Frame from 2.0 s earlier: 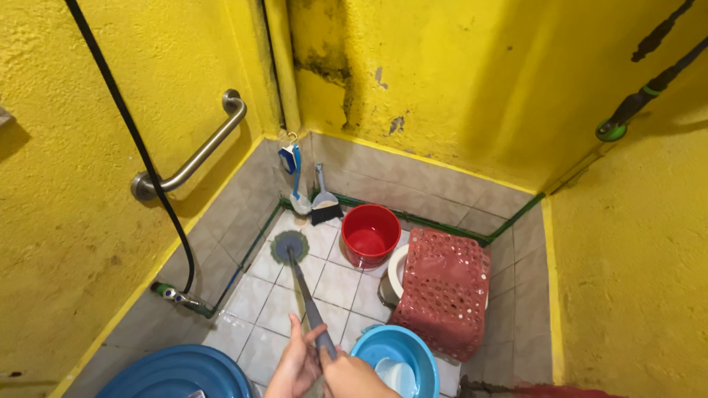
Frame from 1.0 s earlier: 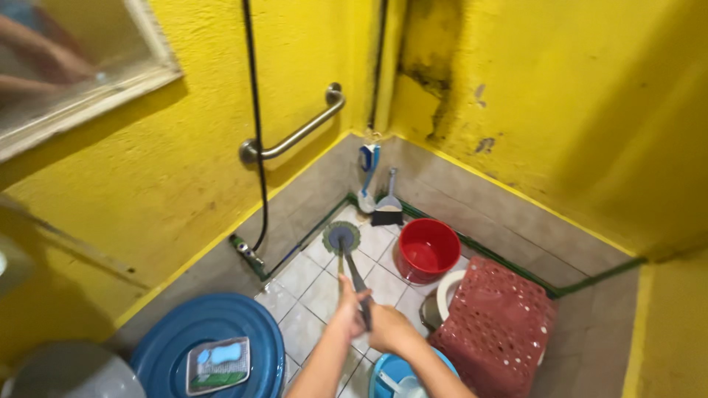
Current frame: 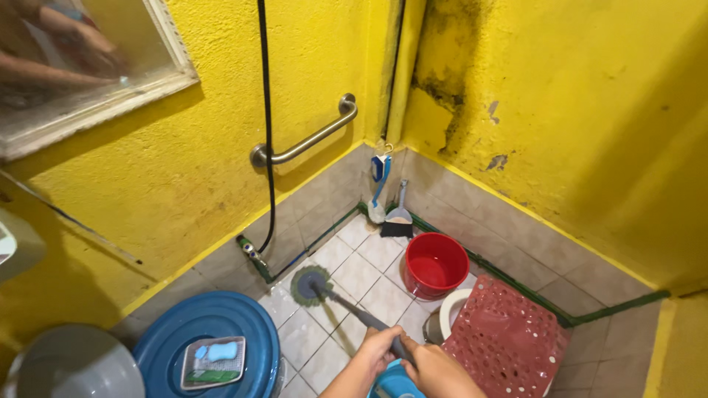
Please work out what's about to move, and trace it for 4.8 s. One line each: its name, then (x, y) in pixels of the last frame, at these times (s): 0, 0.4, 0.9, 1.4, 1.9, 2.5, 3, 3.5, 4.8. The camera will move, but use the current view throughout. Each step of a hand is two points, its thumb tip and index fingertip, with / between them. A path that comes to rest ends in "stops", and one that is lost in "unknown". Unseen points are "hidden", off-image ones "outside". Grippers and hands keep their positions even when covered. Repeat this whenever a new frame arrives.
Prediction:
long-handled gray scrub brush: (354, 311) (354, 291) (330, 326) (329, 331) (355, 283) (346, 328) (345, 329) (360, 280) (347, 380)
left hand: (401, 328)/(400, 332) (384, 327)/(377, 323) (388, 336)/(359, 344) (383, 343)/(390, 350) (385, 316)/(370, 311) (387, 341)/(384, 347) (386, 343)/(386, 349) (385, 312)/(381, 319) (384, 374)/(386, 382)
right hand: (405, 364)/(401, 332) (372, 359)/(377, 335) (398, 376)/(388, 352) (401, 377)/(394, 343) (376, 350)/(390, 325) (401, 392)/(393, 366) (396, 392)/(397, 364) (362, 336)/(373, 321) outside

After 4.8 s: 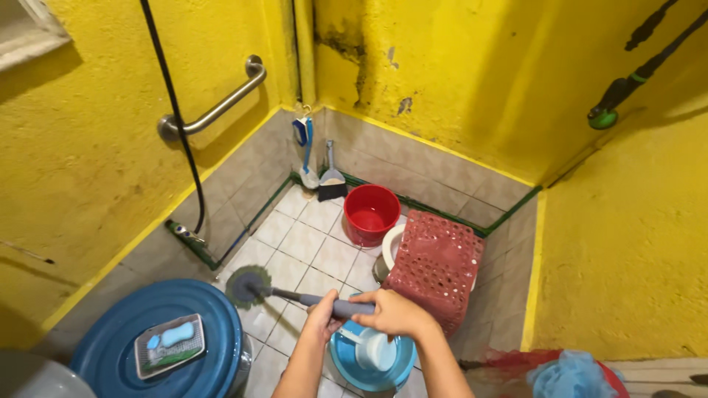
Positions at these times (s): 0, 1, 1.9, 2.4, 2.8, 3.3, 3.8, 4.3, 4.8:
long-handled gray scrub brush: (299, 297) (310, 223) (289, 279) (294, 272) (304, 229) (300, 221) (309, 269) (339, 289) (342, 233)
left hand: (334, 292)/(337, 299) (325, 244)/(320, 242) (322, 280)/(326, 285) (327, 274)/(331, 280) (317, 246)/(316, 249) (321, 239)/(320, 245) (343, 272)/(345, 279) (374, 287)/(380, 292) (361, 252)/(361, 256)
right hand: (356, 322)/(351, 307) (319, 266)/(323, 248) (337, 286)/(336, 283) (346, 280)/(345, 274) (313, 261)/(320, 252) (326, 242)/(323, 241) (373, 270)/(367, 273) (421, 276)/(410, 287) (377, 253)/(376, 259)

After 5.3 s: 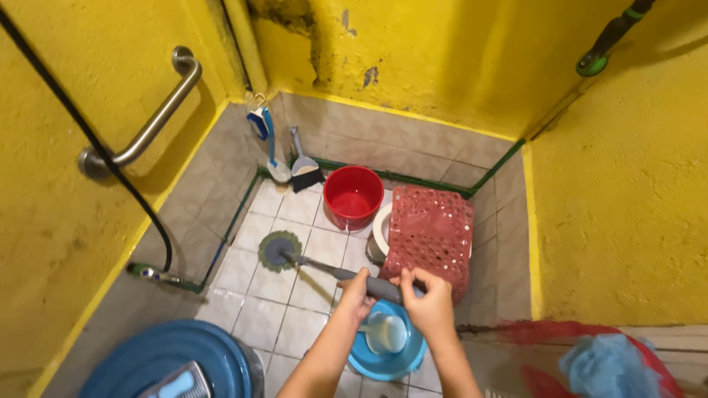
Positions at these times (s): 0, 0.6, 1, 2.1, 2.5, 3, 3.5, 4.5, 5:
long-handled gray scrub brush: (334, 272) (375, 337) (391, 290) (299, 251) (294, 316) (309, 317) (301, 240) (301, 326) (363, 355)
left hand: (365, 270)/(354, 278) (406, 310)/(411, 311) (417, 287)/(417, 288) (324, 256)/(327, 261) (327, 303)/(324, 309) (346, 302)/(347, 306) (325, 247)/(325, 250) (338, 315)/(338, 320) (393, 339)/(393, 343)
right hand: (402, 270)/(398, 282) (479, 312)/(468, 328) (463, 309)/(469, 315) (331, 276)/(331, 268) (355, 326)/(352, 320) (376, 325)/(374, 323) (331, 266)/(332, 258) (372, 345)/(368, 345) (444, 383)/(444, 383)

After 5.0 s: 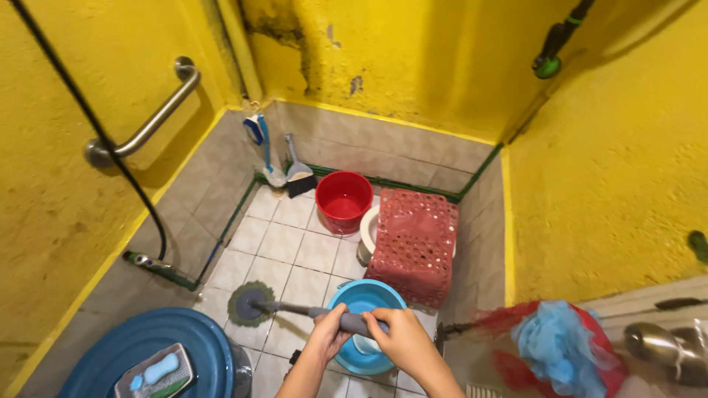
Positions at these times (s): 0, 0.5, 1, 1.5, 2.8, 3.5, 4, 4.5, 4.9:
long-handled gray scrub brush: (308, 311) (311, 256) (269, 226) (258, 256) (301, 264) (261, 224) (248, 291) (301, 320) (311, 287)
left hand: (346, 307)/(346, 312) (337, 266)/(339, 270) (295, 241)/(287, 243) (290, 262)/(281, 267) (333, 279)/(330, 281) (288, 237)/(293, 243) (286, 289)/(273, 301) (351, 308)/(350, 310) (354, 302)/(354, 305)
right hand: (364, 317)/(367, 322) (339, 279)/(340, 277) (286, 245)/(286, 245) (290, 266)/(288, 266) (330, 300)/(333, 289) (270, 246)/(273, 238) (285, 299)/(283, 292) (359, 330)/(355, 321) (354, 323)/(353, 312)

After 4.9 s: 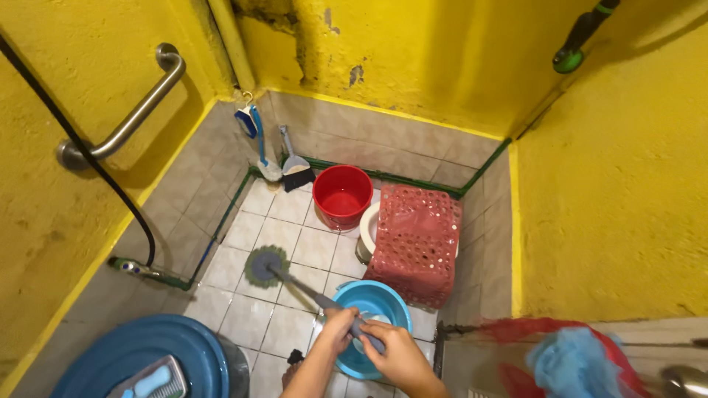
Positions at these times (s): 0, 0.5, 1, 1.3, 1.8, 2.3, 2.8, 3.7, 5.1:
long-handled gray scrub brush: (314, 295) (263, 216) (258, 238) (251, 282) (280, 346) (325, 308) (299, 244) (330, 330) (300, 337)
left hand: (358, 309)/(358, 311) (295, 235)/(295, 237) (294, 254)/(281, 256) (291, 287)/(276, 292) (329, 333)/(308, 344) (363, 317)/(360, 317) (329, 265)/(324, 264) (369, 331)/(372, 332) (355, 351)/(356, 357)
right hand: (363, 341)/(361, 328) (278, 247)/(281, 237) (277, 267)/(278, 259) (283, 309)/(282, 299) (340, 378)/(335, 367) (372, 359)/(369, 344) (311, 286)/(313, 276) (376, 381)/(374, 367) outside/(376, 386)

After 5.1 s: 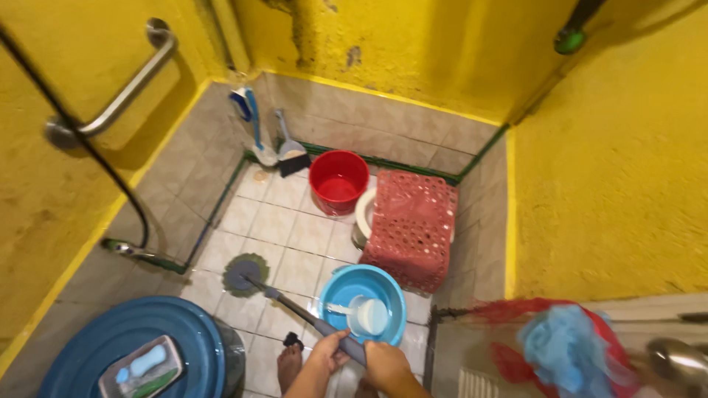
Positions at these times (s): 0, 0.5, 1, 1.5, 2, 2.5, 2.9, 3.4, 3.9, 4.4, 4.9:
long-handled gray scrub brush: (297, 308) (298, 285) (288, 209) (258, 176) (254, 166) (252, 167) (250, 167) (251, 182) (258, 186) (263, 172) (262, 168)
left hand: (350, 323)/(352, 329) (333, 305)/(336, 305) (294, 224)/(308, 227) (271, 200)/(282, 202) (259, 183)/(275, 191) (264, 188)/(277, 191) (261, 189)/(274, 193) (269, 208)/(276, 216) (278, 213)/(281, 215) (291, 206)/(286, 206) (281, 204)/(287, 209)
right hand: (365, 377)/(369, 354) (377, 382)/(370, 362) (342, 309)/(333, 288) (310, 276)/(298, 259) (305, 275)/(295, 252) (308, 278)/(298, 257) (299, 270)/(293, 252) (276, 257)/(274, 244) (272, 247)/(270, 238) (305, 273)/(298, 253) (293, 253)/(289, 236)

